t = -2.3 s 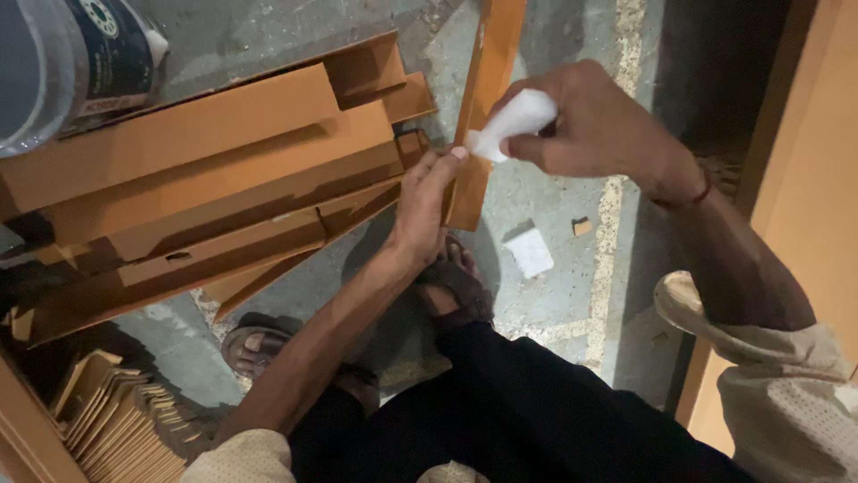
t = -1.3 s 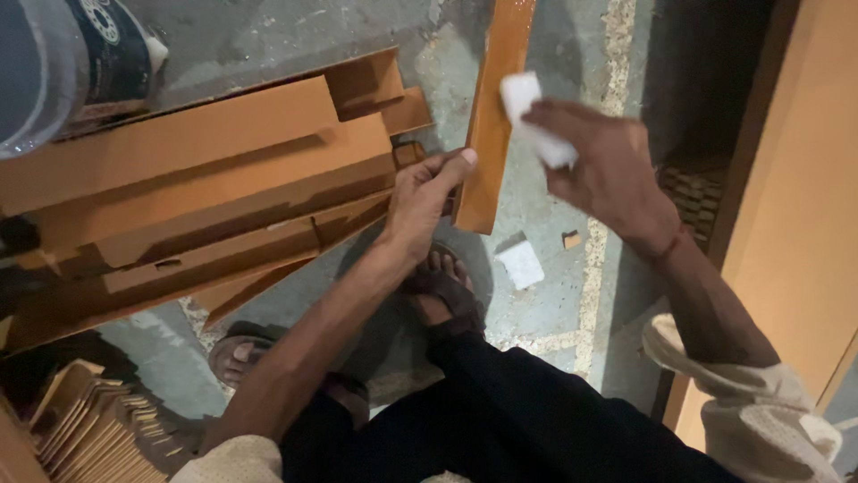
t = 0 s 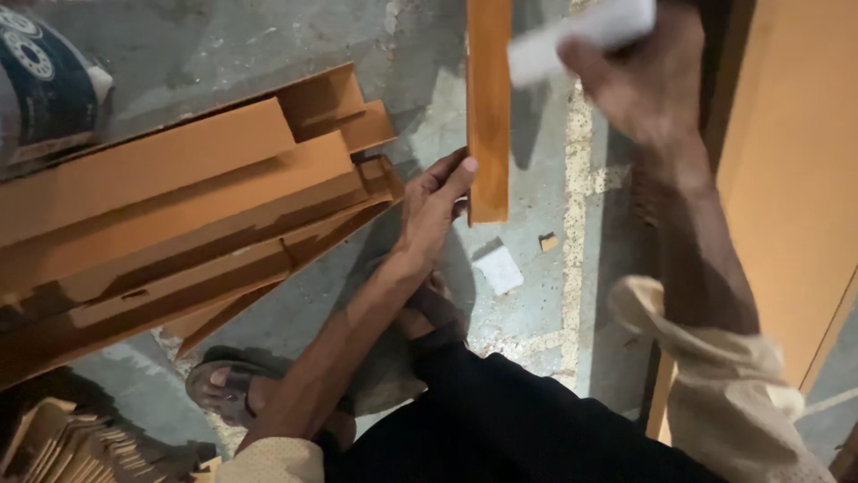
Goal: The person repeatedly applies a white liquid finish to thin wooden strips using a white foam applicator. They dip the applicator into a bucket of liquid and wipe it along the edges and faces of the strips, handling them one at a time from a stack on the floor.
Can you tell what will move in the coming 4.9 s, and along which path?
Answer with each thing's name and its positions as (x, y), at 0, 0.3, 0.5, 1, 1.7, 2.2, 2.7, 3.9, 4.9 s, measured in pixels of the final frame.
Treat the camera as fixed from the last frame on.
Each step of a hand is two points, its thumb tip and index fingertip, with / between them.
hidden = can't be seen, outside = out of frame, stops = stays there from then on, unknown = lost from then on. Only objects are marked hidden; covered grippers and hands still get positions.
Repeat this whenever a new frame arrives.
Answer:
white foam applicator: (579, 38) (502, 23) (520, 96) (543, 68) (549, 129) (577, 156) (547, 214) (524, 153) (571, 147)
left hand: (471, 163)/(476, 150) (469, 156)/(472, 141) (472, 158)/(475, 142) (474, 150)/(481, 143) (484, 131)/(478, 123) (484, 130)/(479, 119) (479, 134)/(477, 127) stops
right hand: (581, 72)/(607, 38) (503, 18)/(511, 1) (520, 117)/(524, 113) (523, 71)/(527, 59) (558, 136)/(542, 109) (596, 176)/(571, 143) (542, 226)/(524, 204) (512, 168)/(535, 170) (542, 166)/(565, 159)

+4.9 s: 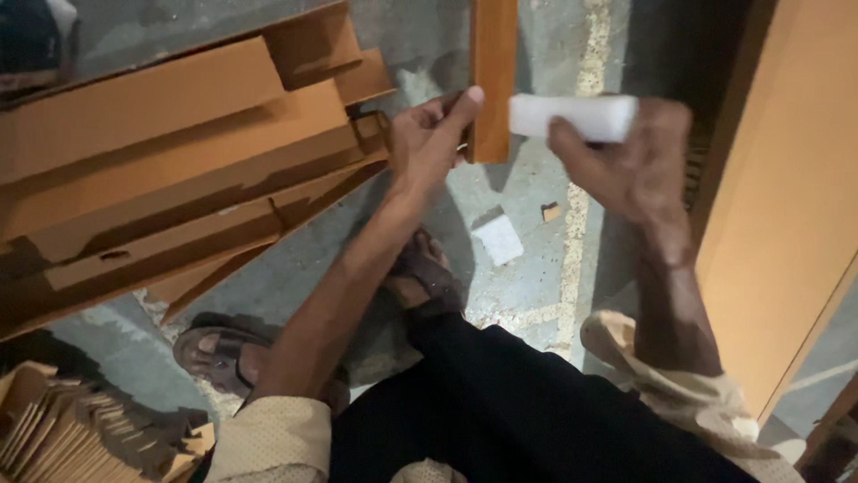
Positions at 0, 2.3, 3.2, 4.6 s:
white foam applicator: (572, 117) outside outside (552, 123)
notched orange angled strip: (492, 56) outside (501, 13) (500, 17)
left hand: (475, 93)/(475, 99) (463, 104)/(456, 87) (476, 88)/(476, 74) (480, 78)/(478, 66)
right hand: (541, 136)/(565, 129) outside outside (565, 150)/(534, 117)

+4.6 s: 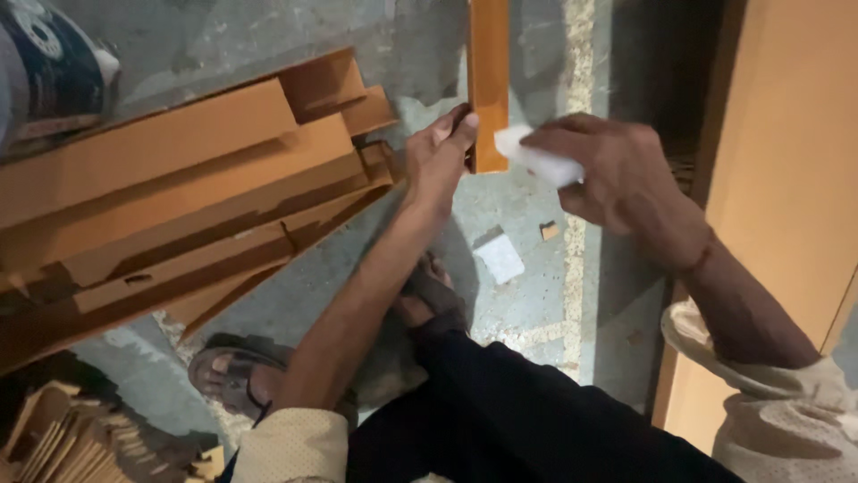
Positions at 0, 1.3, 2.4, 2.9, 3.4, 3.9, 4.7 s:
white foam applicator: (539, 157) outside outside outside outside outside outside
notched orange angled strip: (488, 64) outside outside outside outside outside outside
left hand: (472, 119)/(471, 107) (350, 21)/outside (305, 6)/outside outside (317, 2)/outside outside (359, 17)/outside
right hand: (553, 181)/(522, 152) outside outside outside outside outside outside

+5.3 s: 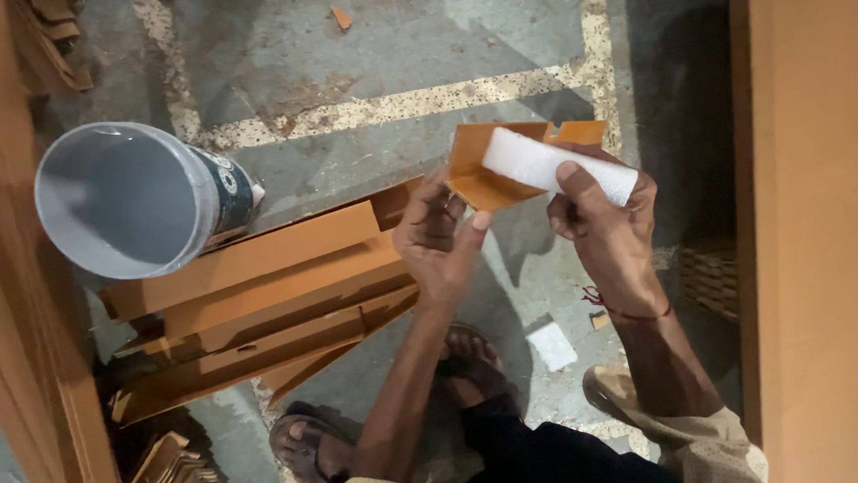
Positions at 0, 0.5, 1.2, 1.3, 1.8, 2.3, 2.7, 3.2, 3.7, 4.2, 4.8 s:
white foam applicator: (559, 166) (611, 148) (556, 83) (537, 98) (567, 162) (527, 177) (567, 82) (540, 154) (581, 66) (633, 115) (596, 147)
notched orange angled strip: (516, 161) (507, 163) (495, 146) (493, 143) (493, 126) (495, 126) (491, 148) (473, 134) (489, 143) (508, 148) (506, 146)
left hand: (480, 216)/(449, 171) (466, 199)/(439, 158) (471, 82)/(455, 25) (464, 83)/(450, 26) (466, 89)/(450, 31) (467, 104)/(455, 48) (465, 110)/(452, 49) (447, 111)/(428, 53) (473, 124)/(449, 63) (494, 133)/(473, 67) (505, 147)/(483, 75)
right hand: (565, 168)/(549, 154) (621, 161)/(605, 139) (547, 111)/(575, 69) (520, 122)/(564, 87) (533, 169)/(542, 142) (506, 163)/(512, 136) (562, 93)/(571, 92) (528, 158)/(554, 131) (574, 105)/(597, 61) (611, 161)/(650, 134) (582, 167)/(610, 135)

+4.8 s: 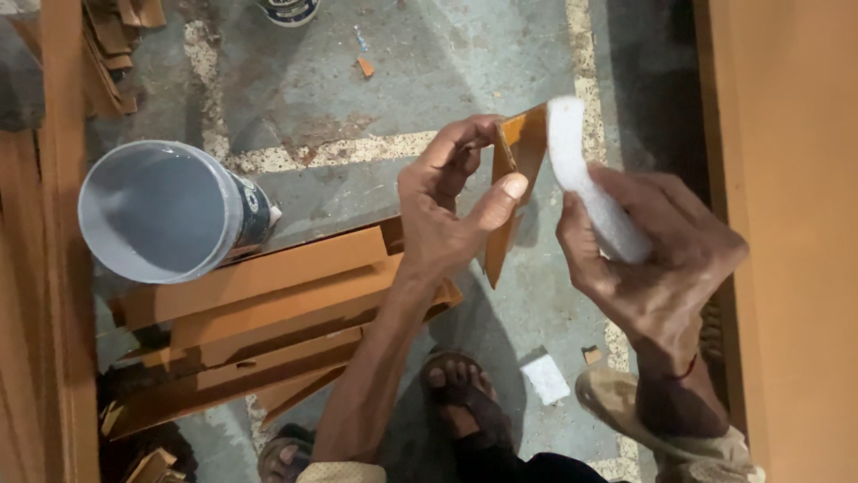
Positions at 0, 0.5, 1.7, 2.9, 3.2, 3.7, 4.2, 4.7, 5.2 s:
white foam applicator: (590, 181) (632, 181) (564, 185) (539, 207) (540, 193) (521, 204) (583, 216) (562, 227) (514, 184)
notched orange angled strip: (513, 181) (514, 184) (500, 182) (480, 174) (481, 171) (478, 167) (487, 199) (496, 221) (502, 223)
left hand: (513, 181)/(494, 124) (516, 182)/(495, 130) (481, 168)/(464, 121) (443, 144)/(432, 110) (440, 141)/(430, 104) (436, 136)/(431, 108) (460, 188)/(475, 190) (461, 211)/(480, 220) (492, 249)/(503, 251)
right hand: (578, 197)/(601, 172) (608, 199)/(644, 180) (550, 202)/(563, 194) (532, 203)/(541, 191) (535, 197)/(555, 177) (529, 233)/(518, 206) (564, 222)/(585, 203) (552, 230)/(562, 211) (506, 184)/(515, 176)

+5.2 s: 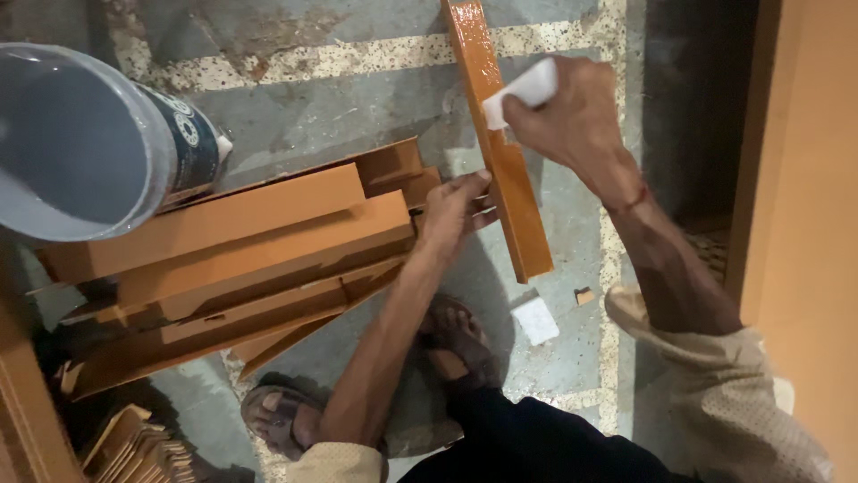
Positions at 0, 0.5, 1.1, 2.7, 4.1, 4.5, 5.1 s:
white foam applicator: (520, 93) (496, 85) (541, 225) (571, 287) outside (4, 103) (90, 65)
notched orange angled strip: (497, 141) (487, 132) (492, 126) (530, 101) outside stops
orange angled strip: (204, 223) (204, 223) (204, 223) (204, 223) (131, 238) (128, 278) (78, 317)
left hand: (484, 173)/(496, 175) (485, 182)/(493, 181) (482, 182)/(494, 182) (504, 82)/(484, 61) (293, 173)/(280, 172) (330, 197)/(299, 180) (323, 321)/(266, 234)
right hand: (510, 93)/(522, 82) (496, 90)/(520, 87) (540, 215)/(551, 210) (564, 296)/(564, 273) outside unknown

